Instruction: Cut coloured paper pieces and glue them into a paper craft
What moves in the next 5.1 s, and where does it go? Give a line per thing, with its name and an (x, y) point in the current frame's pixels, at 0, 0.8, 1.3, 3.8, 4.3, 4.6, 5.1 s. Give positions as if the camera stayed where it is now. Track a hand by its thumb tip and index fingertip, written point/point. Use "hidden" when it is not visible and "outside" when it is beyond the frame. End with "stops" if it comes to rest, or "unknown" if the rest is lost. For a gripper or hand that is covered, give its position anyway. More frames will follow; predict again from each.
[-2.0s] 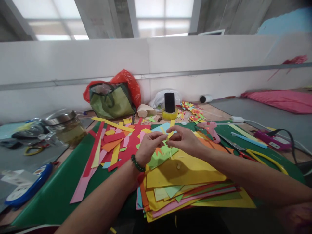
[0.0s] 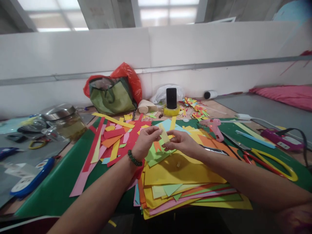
pale yellow paper piece: (164, 136) (163, 136) (164, 132) (151, 128) (147, 125) (157, 131) (159, 134)
large scissors with yellow and red handles: (248, 151) (248, 151) (248, 151) hidden hidden hidden (205, 164)
left hand: (165, 129)/(160, 133) (163, 128)/(157, 132) (164, 129)/(160, 131) (164, 128)/(161, 129) (159, 124)/(157, 126) (169, 132)/(168, 133) (172, 136)/(172, 140)
right hand: (163, 146)/(163, 137) (175, 140)/(167, 134) (168, 136)/(171, 135) unknown

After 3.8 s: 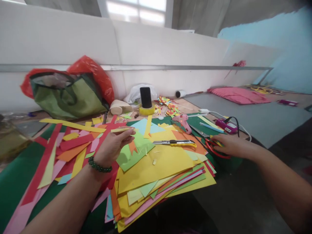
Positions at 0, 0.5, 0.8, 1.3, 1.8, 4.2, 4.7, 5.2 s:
pale yellow paper piece: (122, 130) (116, 127) (128, 133) (130, 135) (131, 136) (118, 127) (132, 135) (131, 133)
large scissors with yellow and red handles: hidden hidden hidden (172, 156) (171, 157) (210, 138) stops
left hand: (135, 129)/(133, 130) (130, 125)/(129, 128) (140, 132)/(140, 134) (144, 135)/(145, 139) (144, 135)/(146, 139) (125, 133)/(127, 141) (133, 144)/(125, 149) (140, 134)/(130, 141)

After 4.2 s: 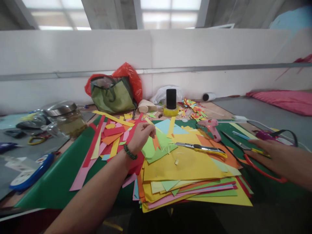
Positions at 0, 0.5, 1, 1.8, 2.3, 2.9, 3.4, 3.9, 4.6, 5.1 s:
pale yellow paper piece: (149, 122) (160, 131) (160, 129) (161, 134) (160, 140) (160, 142) (161, 137) stops
orange notched paper piece: (156, 142) (156, 142) (156, 142) (156, 142) (155, 141) (158, 137) (160, 136) stops
left hand: (154, 128)/(155, 136) (159, 139)/(153, 142) (168, 131)/(157, 136) (167, 139)/(163, 144) (156, 140)/(150, 137) (161, 139)/(159, 138) (163, 133)/(164, 136) (167, 133)/(163, 137) stops
right hand: (243, 150)/(248, 151) (160, 128)/(159, 129) (163, 129)/(159, 128) (159, 126)/(161, 121) (157, 132)/(159, 127) (157, 132)/(159, 132) (158, 128)/(161, 127) (159, 128)/(162, 125) stops

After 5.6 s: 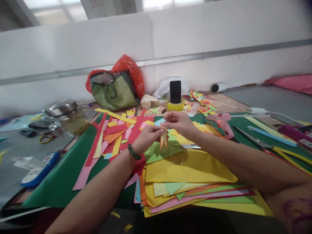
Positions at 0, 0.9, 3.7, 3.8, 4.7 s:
pale yellow paper piece: (164, 138) (160, 135) (170, 143) stops
pink glue gun: (222, 121) (222, 121) (209, 116) (205, 117) (175, 127)
left hand: (171, 130)/(167, 137) (167, 128)/(163, 132) (160, 144)/(159, 147) stops
right hand: (162, 126)/(164, 120) (162, 117)/(163, 114) (202, 120)/(205, 121) unknown

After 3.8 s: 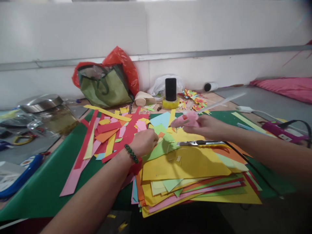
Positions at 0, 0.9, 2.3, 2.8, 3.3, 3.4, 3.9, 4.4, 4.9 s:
pale yellow paper piece: (168, 141) (168, 141) (168, 141) (168, 141) (168, 141) (168, 141) (160, 132) (164, 127) (164, 129)
orange notched paper piece: (160, 136) (160, 136) (160, 137) (159, 136) (158, 136) (160, 135) (156, 120) (158, 123) (162, 126)
pink glue gun: (202, 114) (173, 125) (198, 109) (217, 117) stops
left hand: (156, 142)/(156, 145) (158, 141)/(156, 145) (157, 142)/(156, 144) (155, 143)/(154, 145) (155, 144)/(152, 144) (157, 142)/(152, 143) (164, 126)/(154, 129) (161, 121)/(155, 126) (164, 125)/(160, 129)

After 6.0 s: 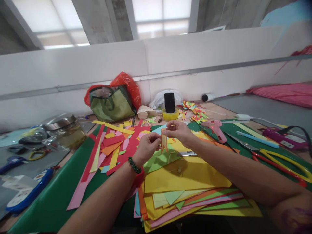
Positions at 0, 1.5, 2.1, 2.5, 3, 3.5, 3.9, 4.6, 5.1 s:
left hand: (164, 139)/(162, 142) (166, 141)/(161, 148) (165, 144)/(163, 148) (165, 143)/(163, 146) (167, 143)/(164, 145) (169, 139)/(164, 146) stops

